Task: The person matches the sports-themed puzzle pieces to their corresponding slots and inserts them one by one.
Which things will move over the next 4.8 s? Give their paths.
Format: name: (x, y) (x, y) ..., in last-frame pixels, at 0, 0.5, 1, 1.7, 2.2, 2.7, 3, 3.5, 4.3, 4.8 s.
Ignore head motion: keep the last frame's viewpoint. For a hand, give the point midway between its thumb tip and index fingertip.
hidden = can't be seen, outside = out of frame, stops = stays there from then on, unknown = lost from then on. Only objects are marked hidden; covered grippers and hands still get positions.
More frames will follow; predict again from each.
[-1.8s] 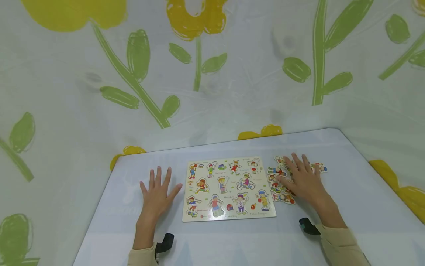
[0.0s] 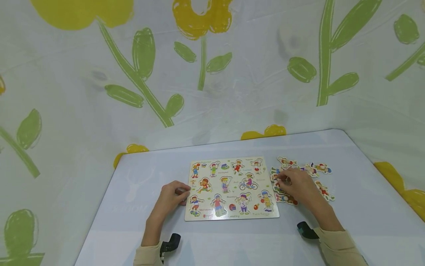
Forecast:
skateboarding child puzzle piece: (279, 186) (272, 186) (253, 190) (220, 203) (197, 206) stops
right hand: (278, 181) (270, 183) (251, 188) (218, 199) (196, 205) (192, 203) (192, 204) (193, 206) (231, 200) (268, 187)

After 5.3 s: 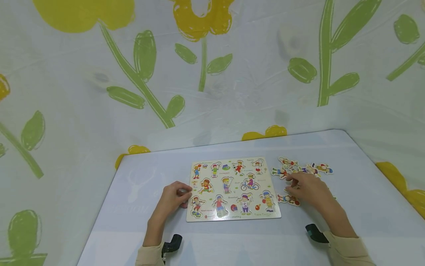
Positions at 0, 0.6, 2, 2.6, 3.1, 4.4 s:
running child puzzle piece: hidden (294, 190) (288, 188) (273, 187) (250, 185) (222, 190)
right hand: (286, 187) (292, 191) (285, 187) (272, 186) (251, 189) (218, 191)

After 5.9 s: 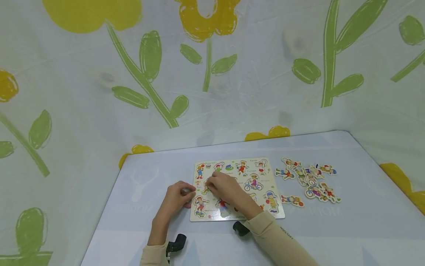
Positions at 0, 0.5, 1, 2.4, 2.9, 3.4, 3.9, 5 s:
basketball player puzzle piece: (292, 200) (292, 200) (292, 200) (292, 199) (291, 197) (291, 193) (290, 193) (285, 191)
right hand: (206, 188) (207, 189) (219, 192) (288, 201) (289, 198) (286, 195) (287, 195) (284, 193)

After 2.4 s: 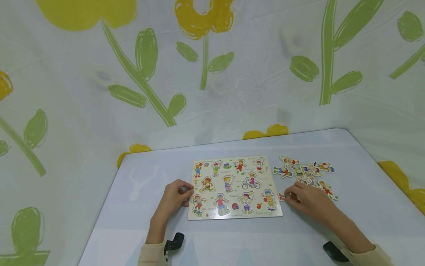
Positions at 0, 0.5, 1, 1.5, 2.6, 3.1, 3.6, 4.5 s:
basketball player puzzle piece: (289, 197) (289, 195) (288, 192) (288, 192) (283, 190) (275, 183) (253, 177) (215, 175)
right hand: (286, 200) (287, 197) (284, 194) (285, 194) (282, 192) (273, 185) (248, 179) (213, 176)

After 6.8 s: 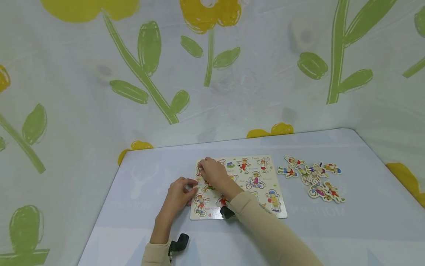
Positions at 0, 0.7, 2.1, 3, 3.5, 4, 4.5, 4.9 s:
right hand: (199, 169) (211, 175) (285, 171) (288, 172) stops

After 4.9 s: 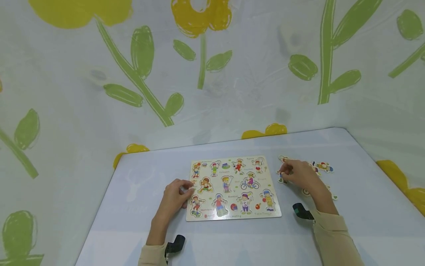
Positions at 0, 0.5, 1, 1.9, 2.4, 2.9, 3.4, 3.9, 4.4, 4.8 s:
roller-skating child puzzle piece: (283, 174) (282, 174) (276, 176) (236, 193) (219, 205) stops
right hand: (282, 174) (281, 174) (275, 176) (233, 194) (217, 205) (216, 206) (215, 206) (217, 208) (217, 210) (227, 201)

